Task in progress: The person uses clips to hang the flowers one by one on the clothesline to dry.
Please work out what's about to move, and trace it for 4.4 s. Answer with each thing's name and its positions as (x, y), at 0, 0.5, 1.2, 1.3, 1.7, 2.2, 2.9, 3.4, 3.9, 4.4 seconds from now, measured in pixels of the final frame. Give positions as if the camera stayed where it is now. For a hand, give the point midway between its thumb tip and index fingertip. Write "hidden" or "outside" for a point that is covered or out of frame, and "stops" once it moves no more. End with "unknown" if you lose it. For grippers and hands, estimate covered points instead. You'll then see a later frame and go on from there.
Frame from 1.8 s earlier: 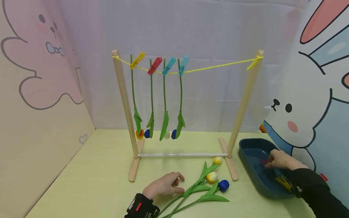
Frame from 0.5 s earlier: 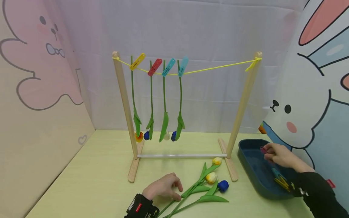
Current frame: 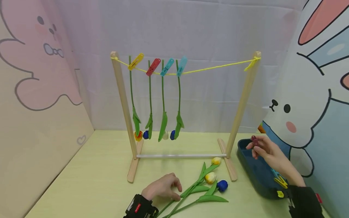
dark purple clothespin: (255, 142) (244, 145) (239, 145) (238, 146) (237, 149) (242, 146) (241, 147) (241, 147) stops
yellow and white tulip: (182, 194) (182, 194) (182, 194) (182, 194) (180, 192) (174, 182) (171, 176) (169, 165) (167, 160) (164, 158)
left hand: (179, 197) (179, 197) (178, 199) (178, 199) (177, 195) (173, 185) (172, 177) (168, 166) (165, 162) (165, 159)
right hand: (251, 143) (241, 143) (238, 145) (237, 146) (236, 145) (240, 143) stops

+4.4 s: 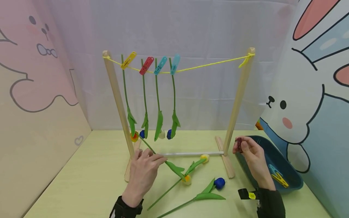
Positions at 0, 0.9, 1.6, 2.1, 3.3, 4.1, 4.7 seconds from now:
dark purple clothespin: (239, 145) (235, 144) (234, 142) (232, 135) (206, 64) (193, 64) (193, 65)
yellow and white tulip: (160, 157) (165, 141) (169, 144) (171, 141) (189, 103) (191, 99) (190, 99)
left hand: (161, 159) (168, 148) (170, 149) (171, 140) (192, 100) (194, 95) (192, 95)
right hand: (237, 141) (233, 140) (232, 139) (231, 134) (206, 55) (194, 53) (193, 55)

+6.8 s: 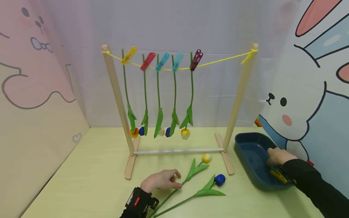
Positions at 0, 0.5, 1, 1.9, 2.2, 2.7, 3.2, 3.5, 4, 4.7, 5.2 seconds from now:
yellow and white tulip: (181, 186) (181, 186) (181, 186) (181, 186) (181, 186) (181, 185) (181, 186) (180, 183) (179, 177) (180, 168) (177, 154)
light blue clothespin: hidden hidden hidden (241, 139) (231, 143) (225, 146) (226, 146) (225, 146) (226, 145) (229, 142) (234, 142)
left hand: (181, 183) (181, 183) (181, 183) (180, 188) (181, 189) (179, 191) (177, 192) (176, 188) (176, 182) (175, 170) (172, 157)

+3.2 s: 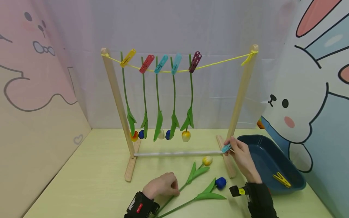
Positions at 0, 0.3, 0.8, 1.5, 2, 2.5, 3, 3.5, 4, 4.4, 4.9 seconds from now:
yellow and white tulip: (181, 189) (180, 186) (179, 180) (180, 170) (177, 157) (176, 153) (177, 154) (175, 150) (175, 147) (176, 141) (170, 143)
light blue clothespin: (226, 148) (226, 148) (227, 148) (229, 144) (235, 144) (234, 144) (235, 144) (236, 144) (238, 143) (239, 143) (240, 139)
left hand: (177, 194) (176, 191) (176, 184) (175, 173) (172, 159) (171, 158) (167, 157) (164, 154) (158, 150) (156, 144) (152, 139)
right hand: (227, 141) (226, 142) (228, 139) (231, 136) (236, 134) (235, 135) (236, 134) (237, 134) (240, 134) (240, 134) (243, 132)

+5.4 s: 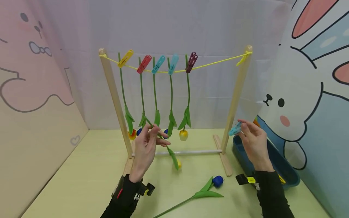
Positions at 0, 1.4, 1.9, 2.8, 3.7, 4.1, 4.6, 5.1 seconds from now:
yellow and white tulip: (164, 142) (198, 114) (203, 100) (203, 96) stops
light blue clothespin: (236, 130) (224, 79) (215, 60) (209, 62) stops
left hand: (160, 130) (200, 100) (205, 86) (204, 81) (200, 97) (192, 166) (182, 190) (182, 192)
right hand: (240, 122) (228, 68) (219, 49) (211, 49) (222, 67) (242, 122) (257, 157) (257, 168)

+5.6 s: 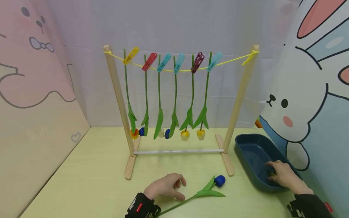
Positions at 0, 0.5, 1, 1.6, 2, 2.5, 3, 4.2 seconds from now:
yellow clothespin: hidden hidden hidden hidden (258, 140) (242, 141) (240, 141) (244, 140)
blue tulip: (190, 199) (190, 199) (190, 199) (190, 199) (190, 199) (192, 200) (190, 198) (181, 166)
left hand: (184, 193) (184, 193) (184, 193) (183, 196) (184, 194) (183, 205) (181, 205) (178, 170)

